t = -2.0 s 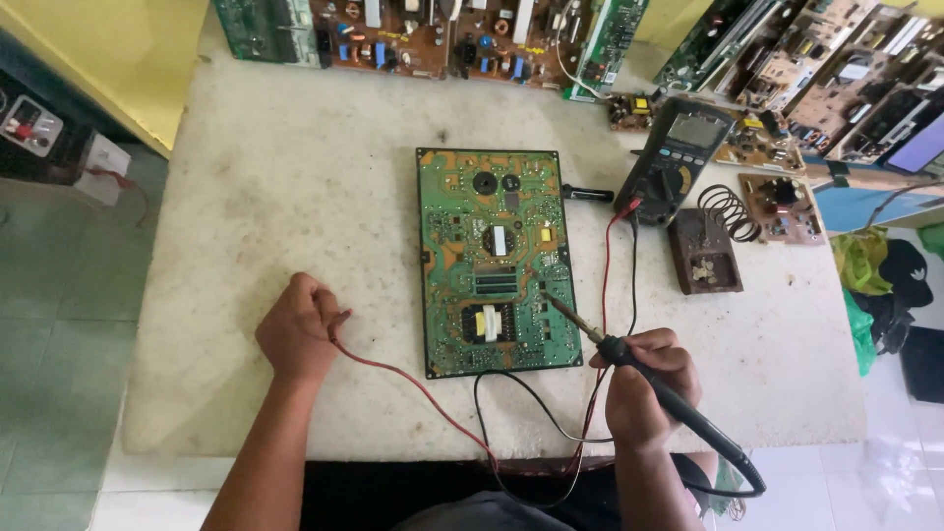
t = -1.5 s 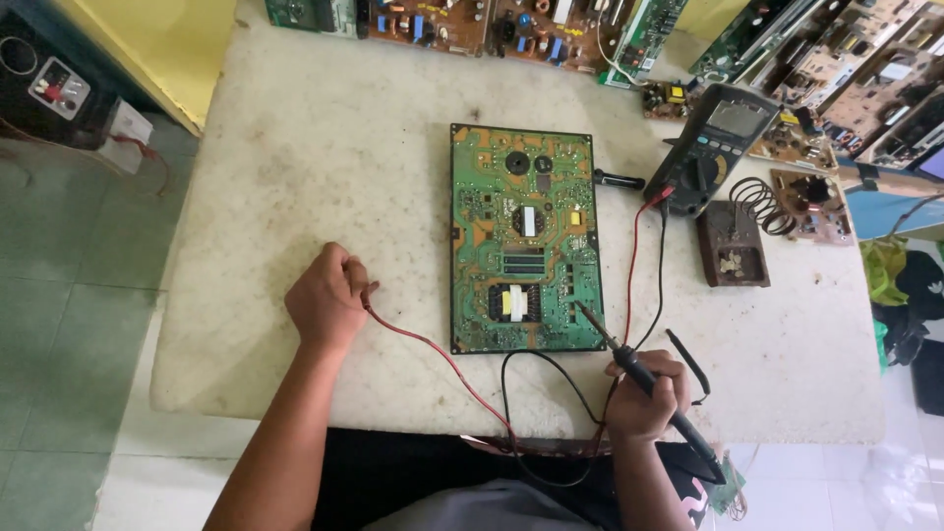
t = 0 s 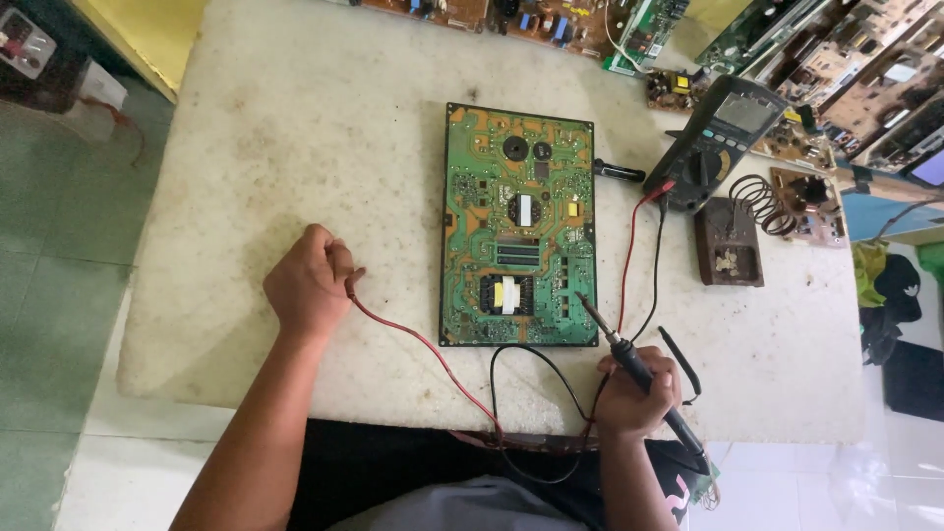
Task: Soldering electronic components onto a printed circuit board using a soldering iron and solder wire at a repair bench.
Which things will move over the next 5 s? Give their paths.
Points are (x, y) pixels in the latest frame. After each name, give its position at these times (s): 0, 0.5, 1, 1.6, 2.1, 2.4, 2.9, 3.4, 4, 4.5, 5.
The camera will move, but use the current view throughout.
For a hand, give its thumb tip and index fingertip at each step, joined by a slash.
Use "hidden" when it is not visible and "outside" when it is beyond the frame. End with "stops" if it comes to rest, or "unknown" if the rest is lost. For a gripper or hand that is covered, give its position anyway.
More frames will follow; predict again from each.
blue spool of solder wire: hidden hidden hidden hidden hidden (464, 126) (445, 111) (397, 77) (330, 170) (304, 289) (341, 310)
large green circuit board with black rim: (519, 227) (519, 227) (519, 227) (527, 255) (525, 257) stops
left hand: (346, 262)/(330, 262) (327, 261)/(335, 263) (432, 120)/(433, 122) (464, 141)/(471, 131) (448, 127)/(468, 133) (434, 155)/(471, 125) (435, 127)/(452, 103) (402, 91)/(404, 64) (318, 164)/(328, 162) (275, 251)/(330, 273) (335, 265)/(361, 270)

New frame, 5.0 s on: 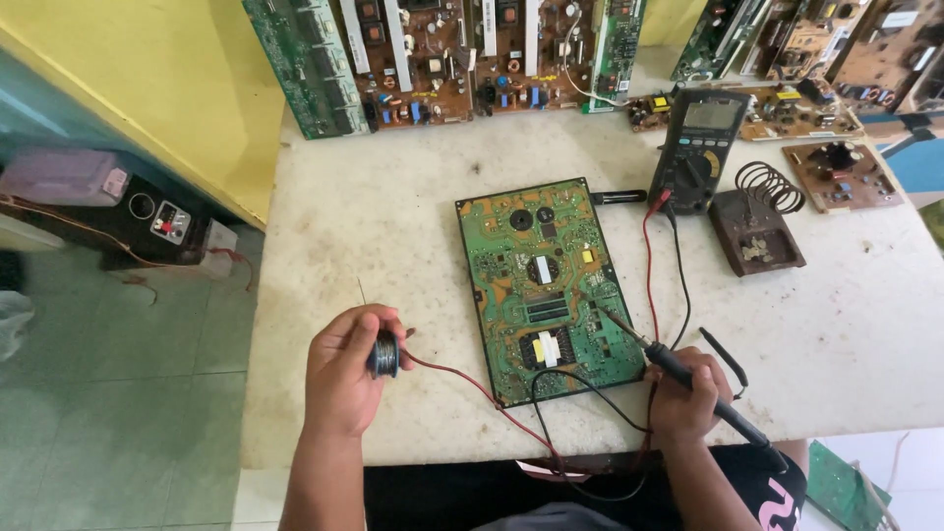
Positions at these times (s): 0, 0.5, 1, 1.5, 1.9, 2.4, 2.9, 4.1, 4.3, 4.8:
black soldering iron: (680, 372) (676, 370) (672, 370) (680, 365) (667, 348) (659, 338) (641, 333) (698, 324) (655, 316) (633, 279)
blue spool of solder wire: (383, 353) (365, 369) (394, 314) hidden hidden hidden hidden (368, 326) (360, 304) (405, 260)
left hand: (372, 319)/(394, 319) (370, 318)/(375, 323) (427, 302)/(438, 301) (440, 278)/(449, 280) (509, 361)/(496, 384) (552, 379)/(556, 388) (553, 377)/(559, 386) (406, 308)/(413, 309) (396, 292)/(404, 283) (432, 255)/(436, 257)
right hand: (698, 368)/(671, 374) (692, 368)/(671, 377) (689, 367)/(666, 373) (703, 363)/(675, 366) (699, 354)/(666, 332) (661, 351)/(656, 344) (598, 368)/(633, 336) (721, 341)/(695, 312) (659, 323)/(652, 309) (634, 286)/(631, 271)

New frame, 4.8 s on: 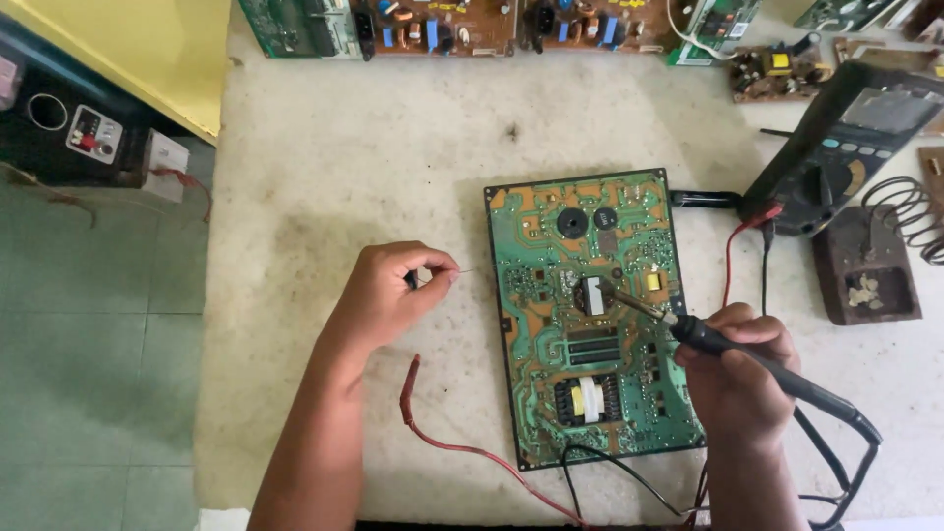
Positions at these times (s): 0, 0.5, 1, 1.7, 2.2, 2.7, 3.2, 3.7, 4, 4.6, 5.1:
black soldering iron: (729, 348) (685, 334) (659, 345) (651, 352) (647, 352) (647, 351) (645, 351) (646, 351) (647, 347) (672, 341) (733, 358)
blue spool of solder wire: (413, 277) (437, 287) (442, 296) (452, 300) (453, 301) (453, 300) (453, 300) (453, 300) (453, 299) (351, 341) (362, 345)
left hand: (451, 273)/(455, 275) (465, 284)/(467, 287) (476, 292)/(479, 297) (481, 298)/(484, 305) (482, 297)/(485, 306) (483, 296)/(486, 304) (482, 296)/(483, 305) (481, 296)/(482, 305) (485, 295)/(486, 305) (350, 295)/(354, 291) (359, 302)/(360, 301)
right hand: (729, 356)/(730, 338) (669, 339)/(679, 325) (652, 349)/(663, 341) (638, 354)/(654, 346) (634, 356)/(649, 347) (634, 354)/(650, 346) (632, 354)/(649, 347) (634, 354)/(650, 348) (637, 349)/(655, 342) (662, 341)/(667, 333) (733, 359)/(737, 348)

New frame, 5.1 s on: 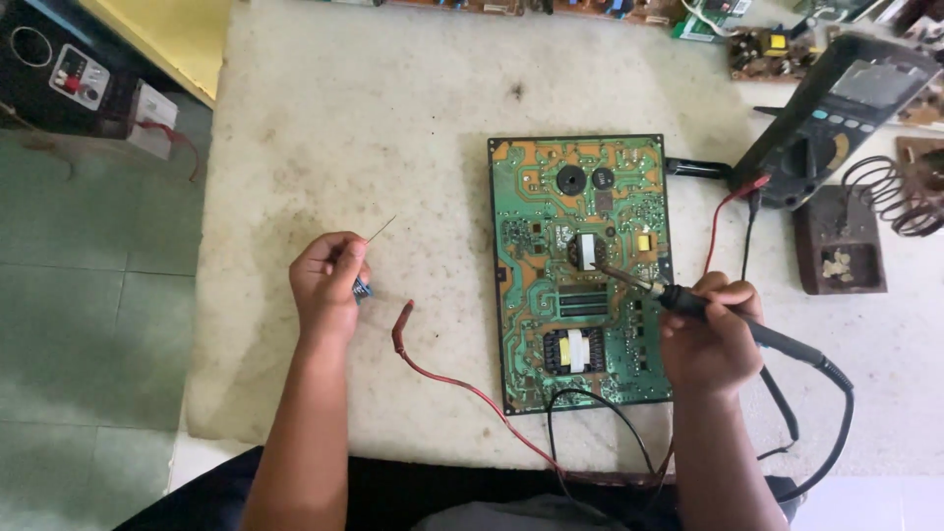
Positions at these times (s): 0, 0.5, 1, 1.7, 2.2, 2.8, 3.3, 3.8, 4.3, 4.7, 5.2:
black soldering iron: (711, 313) (742, 351) (747, 361) (742, 365) (738, 382) (691, 392) (644, 386) (639, 386) stops
blue spool of solder wire: (360, 289) (350, 288) (345, 285) (345, 287) (302, 433) (429, 395) hidden hidden hidden hidden hidden
left hand: (359, 246)/(360, 246) (357, 253)/(355, 249) (348, 245)/(348, 248) (350, 244)/(350, 246) (328, 405)/(331, 408) (455, 369)/(459, 370) (465, 360)/(460, 372) stops
right hand: (711, 314)/(715, 304) (755, 354)/(754, 348) (758, 360)/(756, 354) (747, 361)/(747, 353) (744, 387)/(741, 374) (677, 398)/(692, 381) (621, 387)/(647, 384) (612, 389)/(640, 385) stops

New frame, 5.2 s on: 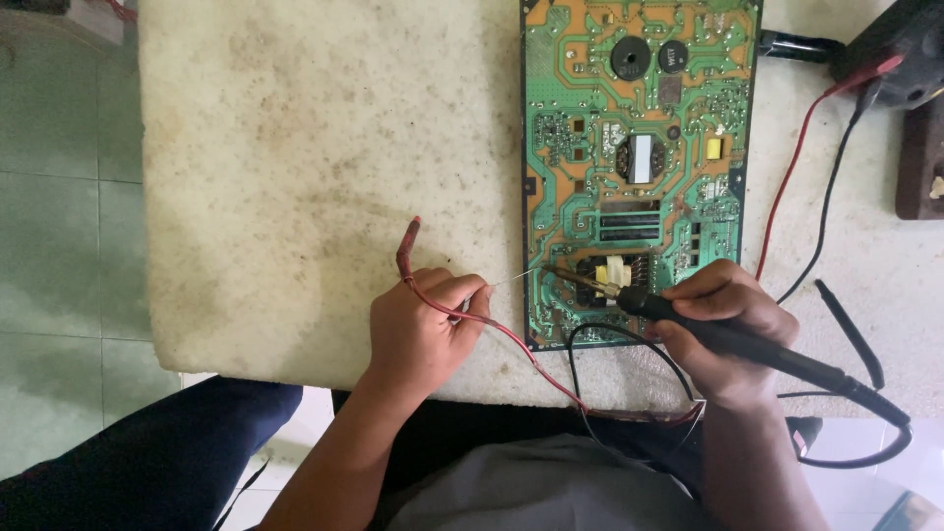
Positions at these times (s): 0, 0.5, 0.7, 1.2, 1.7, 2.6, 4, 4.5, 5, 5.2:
black soldering iron: (684, 322) (684, 321) (684, 320) (763, 313) (814, 357) (787, 368) stops
blue spool of solder wire: hidden hidden hidden (441, 331) (416, 340) stops
red multimeter probe with lead: (409, 242) (410, 242) (410, 242) (406, 242) (397, 236) (387, 227) stops
left hand: (481, 287)/(475, 300) (482, 287)/(476, 299) (482, 287)/(476, 298) (470, 304)/(472, 309) (447, 312)/(450, 318) stops
right hand: (657, 323)/(686, 319) (656, 320)/(685, 317) (658, 322)/(684, 315) (739, 311)/(770, 303) (834, 365)/(828, 358) (808, 383)/(799, 366) stops

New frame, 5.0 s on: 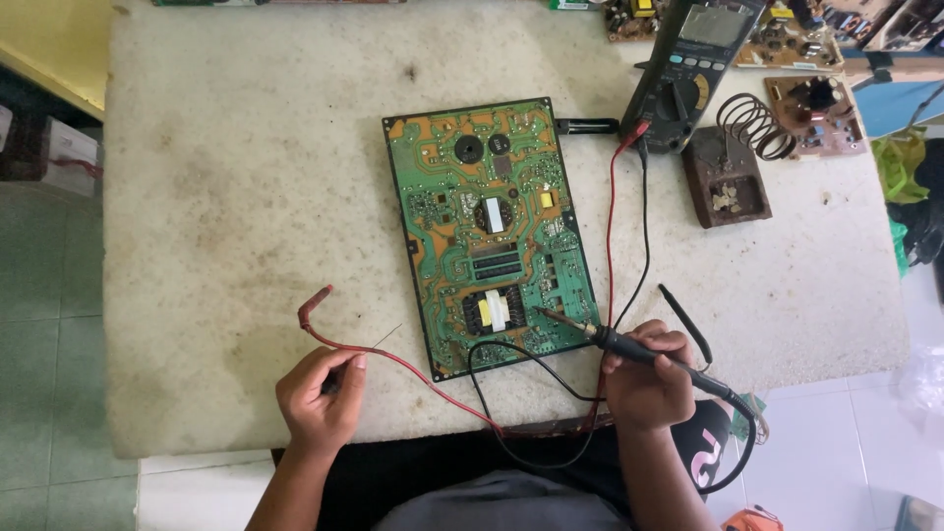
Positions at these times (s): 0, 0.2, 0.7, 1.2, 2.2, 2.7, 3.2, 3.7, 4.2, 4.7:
black soldering iron: (640, 353) (640, 352) (639, 353) (642, 353) (623, 341) (618, 337) (612, 345) stops
red multimeter probe with lead: (314, 301) (314, 301) (313, 302) (314, 302) (315, 303) (323, 284) stops
left hand: (357, 358)/(363, 359) (357, 358)/(364, 360) (357, 357)/(362, 360) (357, 357)/(364, 359) (389, 333)/(394, 331) (442, 291)/(443, 281) (458, 274)/(456, 274) (468, 275)/(461, 280) stops
right hand: (658, 364)/(648, 350) (658, 363)/(646, 350) (658, 364)/(646, 350) (659, 364)/(647, 350) (622, 343)/(625, 338) (612, 341)/(618, 333) (607, 341)/(610, 343) stops

